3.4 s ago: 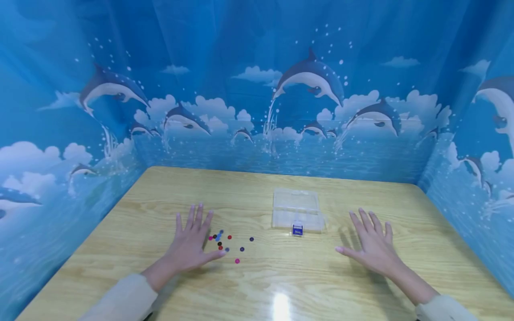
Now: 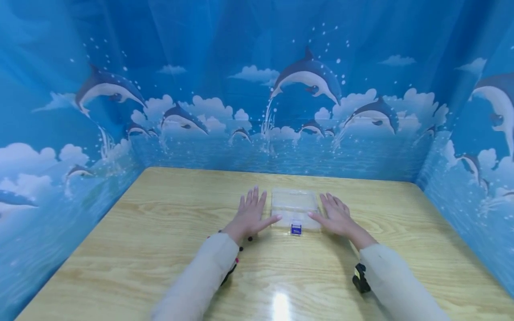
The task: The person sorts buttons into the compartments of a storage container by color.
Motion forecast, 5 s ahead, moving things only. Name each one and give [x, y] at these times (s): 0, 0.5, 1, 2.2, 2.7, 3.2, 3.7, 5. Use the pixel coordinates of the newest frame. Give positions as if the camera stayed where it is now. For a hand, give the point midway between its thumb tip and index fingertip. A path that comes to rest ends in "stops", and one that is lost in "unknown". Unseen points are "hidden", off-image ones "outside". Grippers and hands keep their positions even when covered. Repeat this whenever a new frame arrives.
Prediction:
left hand: [272, 204] [276, 204] [276, 205] [277, 209] stops

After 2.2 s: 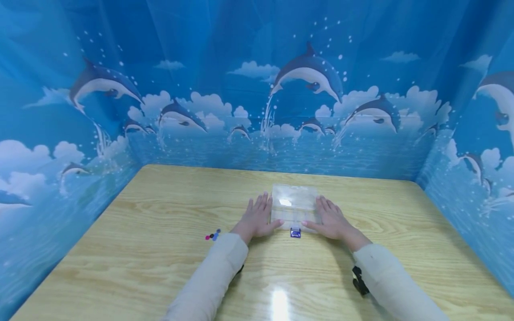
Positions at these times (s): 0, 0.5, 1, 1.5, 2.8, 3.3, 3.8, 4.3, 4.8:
clear plastic compartment box with blue latch: [294, 210] [295, 211] [295, 212] hidden [295, 217] [294, 219] [294, 221] [293, 223] [292, 224]

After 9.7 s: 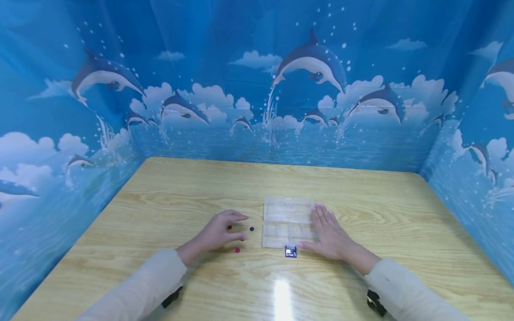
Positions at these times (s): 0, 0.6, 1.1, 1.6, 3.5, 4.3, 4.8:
dark purple button: [243, 239] [243, 239] [243, 239] [243, 238] [244, 233] [250, 226] [258, 223]
left hand: [247, 228] [242, 233] [243, 238] [243, 240] [243, 233] [248, 226] [255, 223]

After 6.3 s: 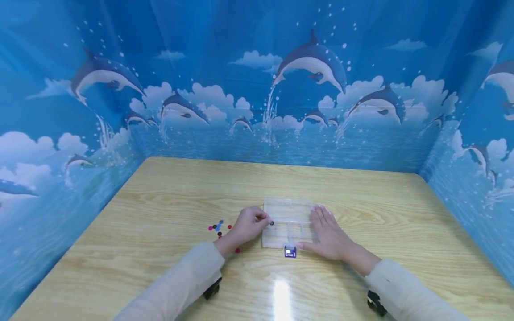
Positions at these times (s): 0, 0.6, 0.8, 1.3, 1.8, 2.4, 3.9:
left hand: [270, 222] [271, 224] [271, 224] [269, 219] [264, 219] [257, 220] [251, 229]

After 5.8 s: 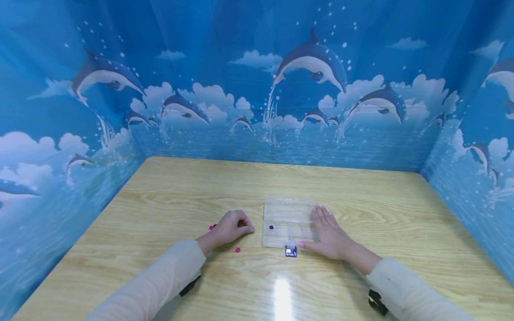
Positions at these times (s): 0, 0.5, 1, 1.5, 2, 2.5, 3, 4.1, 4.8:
dark purple button: [252, 228] [254, 226] [255, 223] [259, 219] [265, 218] [270, 220] [273, 223] [272, 231] [272, 231]
left hand: [252, 230] [251, 227] [252, 224] [257, 220] [262, 219] [267, 220] [270, 223] [266, 221] [257, 219]

